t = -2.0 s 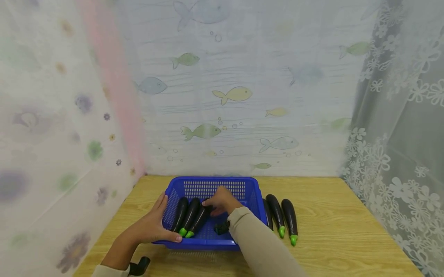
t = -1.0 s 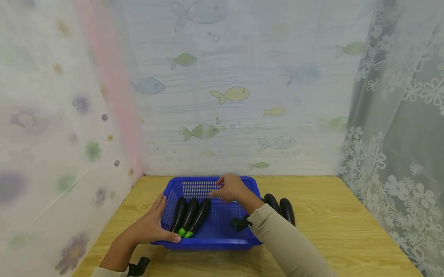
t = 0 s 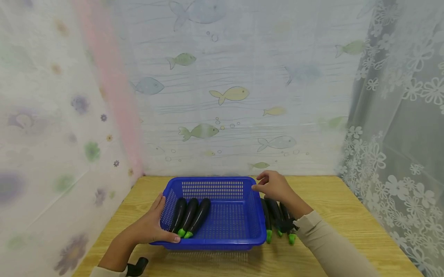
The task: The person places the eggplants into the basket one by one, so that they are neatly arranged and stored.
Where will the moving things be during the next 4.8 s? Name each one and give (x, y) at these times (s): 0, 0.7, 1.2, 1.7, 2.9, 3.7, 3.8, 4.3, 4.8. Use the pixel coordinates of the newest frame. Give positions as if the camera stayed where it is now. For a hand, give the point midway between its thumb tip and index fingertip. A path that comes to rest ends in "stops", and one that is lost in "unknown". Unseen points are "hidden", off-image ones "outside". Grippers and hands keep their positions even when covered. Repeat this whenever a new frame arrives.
dark eggplant with green stem: (289, 219) (289, 219) (289, 219) (289, 220) (287, 219) (285, 214) (284, 212) (281, 209) (279, 206)
right hand: (253, 184) (278, 195) (284, 200) (283, 202) (283, 201) (281, 196) (280, 195) (278, 192) (274, 188)

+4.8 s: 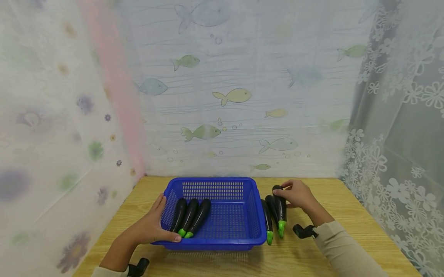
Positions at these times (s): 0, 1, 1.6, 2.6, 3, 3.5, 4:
dark eggplant with green stem: (280, 207) (270, 202) (265, 201) (249, 200) (243, 201) (236, 202) (228, 206)
right hand: (275, 190) (266, 185) (261, 183) (245, 182) (240, 183) (232, 184) (225, 189)

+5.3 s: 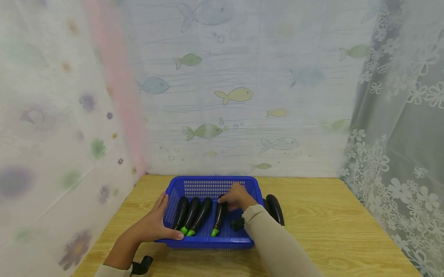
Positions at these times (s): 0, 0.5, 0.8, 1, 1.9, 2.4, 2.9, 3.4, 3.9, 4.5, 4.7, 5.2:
right hand: (221, 199) (218, 200) (217, 201) (217, 201) (217, 196) (220, 191) (232, 183) (247, 179) (261, 179) (271, 189) (273, 192) (273, 197)

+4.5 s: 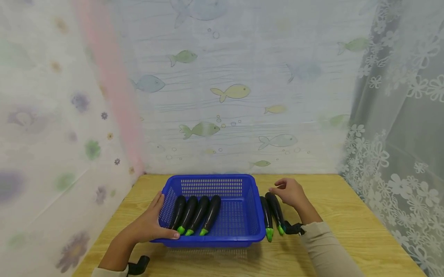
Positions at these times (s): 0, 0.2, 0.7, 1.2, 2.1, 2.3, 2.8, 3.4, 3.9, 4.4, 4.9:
dark eggplant with green stem: (276, 211) (276, 211) (276, 211) (276, 211) (272, 206) (271, 203) (268, 196) (261, 191) (253, 193) (242, 196) (230, 200)
right hand: (270, 187) (272, 190) (272, 195) (270, 196) (269, 190) (268, 187) (266, 180) (258, 175) (251, 176) (242, 179) (231, 185)

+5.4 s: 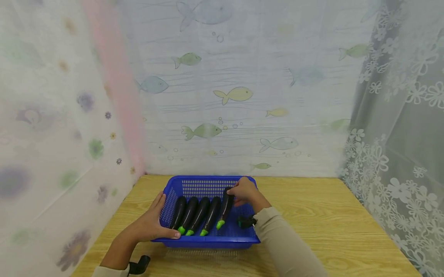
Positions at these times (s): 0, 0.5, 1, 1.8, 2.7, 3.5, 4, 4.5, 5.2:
dark eggplant with green stem: (226, 208) (226, 214) stops
right hand: (227, 192) (227, 197) (226, 201) (226, 199) (227, 188) (243, 184) (255, 186) (260, 189) (261, 200)

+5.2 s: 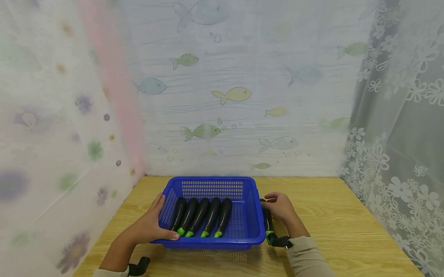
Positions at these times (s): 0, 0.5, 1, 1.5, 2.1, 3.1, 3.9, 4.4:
blue plastic basket: (211, 213) (211, 213) (211, 213) (212, 213) (218, 213) (230, 212) (231, 213) hidden
dark eggplant with green stem: (199, 216) (199, 216) (199, 216) (199, 216) (206, 215) (217, 214) stops
dark eggplant with green stem: (212, 216) (212, 216) (212, 216) (212, 216) (219, 215) (230, 215) stops
dark eggplant with green stem: (224, 217) (224, 217) (224, 217) (224, 217) (231, 216) (242, 216) stops
dark eggplant with green stem: (268, 219) (268, 218) (269, 214) (273, 205) (273, 197) (265, 198) (258, 204) (255, 213)
right hand: (261, 200) (263, 202) (265, 197) (270, 187) (271, 180) (263, 181) (255, 188) (253, 196)

